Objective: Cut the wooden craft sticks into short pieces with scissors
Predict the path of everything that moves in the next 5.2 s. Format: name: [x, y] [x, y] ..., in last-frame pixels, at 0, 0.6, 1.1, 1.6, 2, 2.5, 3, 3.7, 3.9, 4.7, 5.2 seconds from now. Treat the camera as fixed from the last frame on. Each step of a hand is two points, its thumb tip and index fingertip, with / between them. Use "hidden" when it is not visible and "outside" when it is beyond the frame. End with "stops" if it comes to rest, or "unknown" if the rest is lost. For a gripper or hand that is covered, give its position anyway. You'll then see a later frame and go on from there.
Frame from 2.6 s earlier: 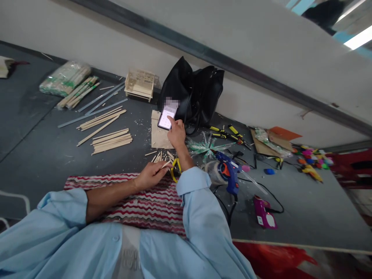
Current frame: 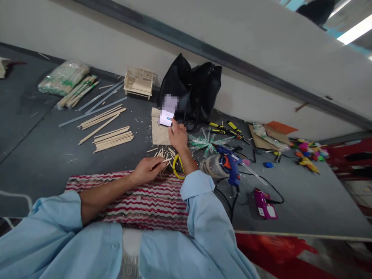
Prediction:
right hand: [171, 127]/[172, 119] [173, 124]/[172, 120] [178, 122]/[176, 115] [180, 117]/[178, 108] [178, 114]/[178, 106] [181, 115]/[177, 110] stops

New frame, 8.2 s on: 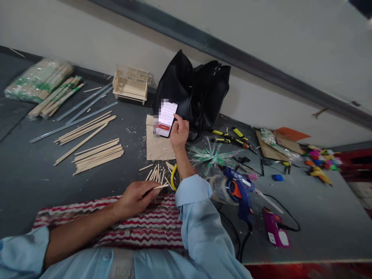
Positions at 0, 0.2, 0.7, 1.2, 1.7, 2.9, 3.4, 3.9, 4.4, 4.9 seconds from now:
yellow and red scissors: [174, 174] [174, 174] [174, 174] [174, 174] [174, 174] [174, 174] [174, 174] [174, 174] [174, 174] [174, 167]
short wooden stick: [160, 187] [160, 187] [160, 187] [160, 187] [160, 187] [159, 187] [160, 186] [160, 186] [153, 190] [152, 187]
left hand: [159, 190]/[164, 190] [159, 190]/[165, 189] [158, 190]/[164, 189] [158, 190]/[164, 189] [158, 190]/[163, 190] [158, 190]/[164, 190] [158, 190]/[163, 191] [159, 190]/[163, 190] [155, 194]/[162, 191] [152, 192]/[160, 187]
right hand: [177, 122]/[173, 114] [177, 122]/[173, 114] [175, 121]/[172, 114] [175, 121]/[172, 114] [175, 120]/[173, 113] [177, 120]/[175, 113] [172, 126]/[169, 122] [172, 126]/[169, 122] [170, 133]/[165, 129] [173, 169]/[179, 159]

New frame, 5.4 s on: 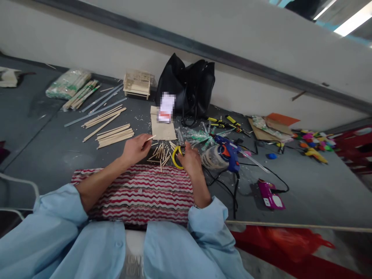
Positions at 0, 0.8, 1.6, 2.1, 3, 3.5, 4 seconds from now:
yellow and red scissors: [178, 151] [175, 147] [158, 150] [162, 147] stops
short wooden stick: [151, 138] [119, 125] [109, 119] [127, 123] [132, 125] [136, 125] [128, 128]
short wooden stick: hidden [121, 128] [114, 118] [132, 120] [134, 125] [137, 125] [128, 132]
left hand: [150, 140]/[152, 137] [117, 129]/[116, 129] [115, 121]/[115, 121] [136, 122]/[135, 123] [139, 125]/[141, 129] [140, 126]/[142, 131] [128, 129]/[126, 128]
right hand: [181, 154]/[185, 143] [175, 151]/[176, 140] [161, 157]/[157, 142] [164, 155]/[161, 141] stops

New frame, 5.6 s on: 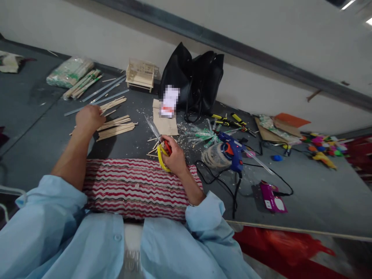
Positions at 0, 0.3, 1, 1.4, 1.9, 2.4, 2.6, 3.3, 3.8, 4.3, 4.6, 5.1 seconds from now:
yellow and red scissors: [161, 144] [164, 142] [163, 142] [163, 142] [165, 141] [169, 142] [168, 142] [168, 145] [165, 146] [164, 147] [165, 147] [167, 146]
short wooden stick: hidden [113, 100] [135, 118] [136, 118] [137, 117] [133, 120] [133, 122] [146, 127] [151, 134] [152, 135] [152, 134] [148, 135]
long wooden stick: [102, 115] [115, 92] [134, 112] [137, 113] [137, 112] [123, 107] [125, 108] [149, 124] [155, 132] stops
left hand: [102, 116]/[100, 115] [117, 110]/[121, 110] [141, 118]/[139, 127] [142, 119]/[141, 128] [143, 119]/[141, 128] [128, 100]/[130, 116] [134, 107]/[134, 119] [151, 129]/[143, 137] [153, 137]/[147, 142] [153, 138]/[148, 143] [153, 139]/[149, 143] [153, 136]/[150, 139]
right hand: [162, 152]/[161, 137] [164, 150]/[163, 136] [163, 150]/[163, 135] [162, 150]/[162, 135] [163, 148]/[164, 135] [167, 148]/[169, 135] [167, 148]/[168, 136] [160, 149]/[163, 137] [159, 151]/[161, 137] [161, 154]/[161, 138] [166, 156]/[159, 141] [166, 156]/[162, 141]

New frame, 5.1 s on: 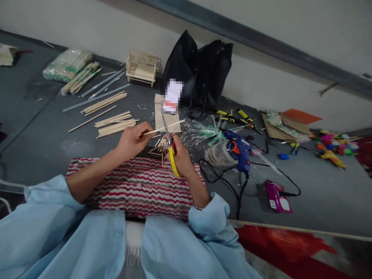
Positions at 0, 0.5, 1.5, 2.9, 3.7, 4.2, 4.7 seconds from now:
short wooden stick: [150, 133] [150, 134] [138, 120] [143, 122] hidden hidden hidden
long wooden stick: [158, 130] [153, 133] [141, 120] [145, 122] [133, 113] hidden hidden
left hand: [155, 134]/[151, 137] [156, 135]/[153, 139] [147, 120]/[149, 125] [149, 124]/[147, 133] [130, 115]/[132, 118] [151, 91]/[154, 94] unknown
right hand: [168, 154]/[164, 139] [168, 154]/[164, 142] [170, 148]/[169, 136] [167, 147]/[167, 136] stops

